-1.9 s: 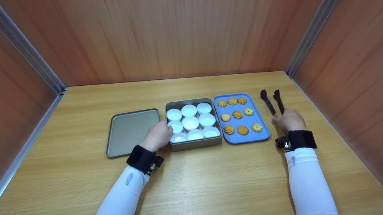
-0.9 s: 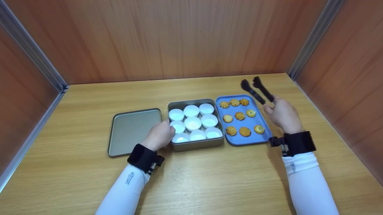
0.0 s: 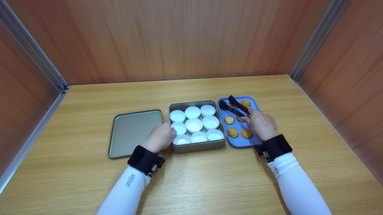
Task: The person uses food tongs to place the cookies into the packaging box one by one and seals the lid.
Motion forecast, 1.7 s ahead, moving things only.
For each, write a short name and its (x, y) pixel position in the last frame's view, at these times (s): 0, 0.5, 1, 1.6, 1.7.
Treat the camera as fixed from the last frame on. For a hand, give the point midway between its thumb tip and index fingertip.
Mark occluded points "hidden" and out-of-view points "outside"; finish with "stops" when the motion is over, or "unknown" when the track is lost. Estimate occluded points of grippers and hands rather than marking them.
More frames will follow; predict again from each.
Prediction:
star-shaped golden cookie: (227, 105) (229, 105) (231, 103) (230, 97) (225, 95)

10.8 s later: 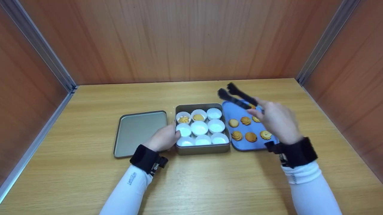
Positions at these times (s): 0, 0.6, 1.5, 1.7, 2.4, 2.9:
black food tongs: hidden (266, 105) (263, 109) (263, 109) (262, 108) (256, 104)
dark orange star cookie: (252, 107) (252, 107) (253, 106) (253, 106) (252, 103) (244, 98)

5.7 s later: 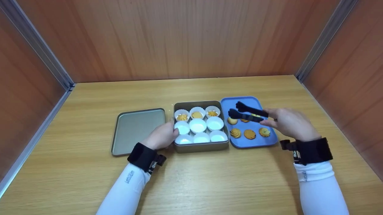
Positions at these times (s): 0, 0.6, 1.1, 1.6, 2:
black food tongs: hidden (247, 119) (247, 119) (250, 117) (252, 110)
pale round cookie: (232, 121) (232, 121) (234, 118) (237, 115) (239, 106)

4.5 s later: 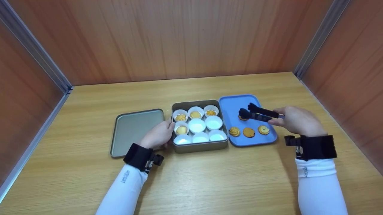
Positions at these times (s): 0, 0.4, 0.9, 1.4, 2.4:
black food tongs: hidden (259, 116) (259, 114) (257, 114) (249, 101)
orange swirl cookie: (243, 117) (243, 117) (246, 112) (245, 111) (234, 95)

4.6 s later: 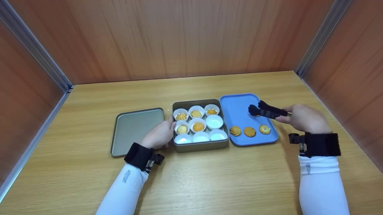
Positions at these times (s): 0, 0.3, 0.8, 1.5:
black food tongs: hidden (270, 111) (268, 111) (249, 107)
yellow ring cookie with dark specks: (256, 113) (256, 113) (256, 110) (234, 104)

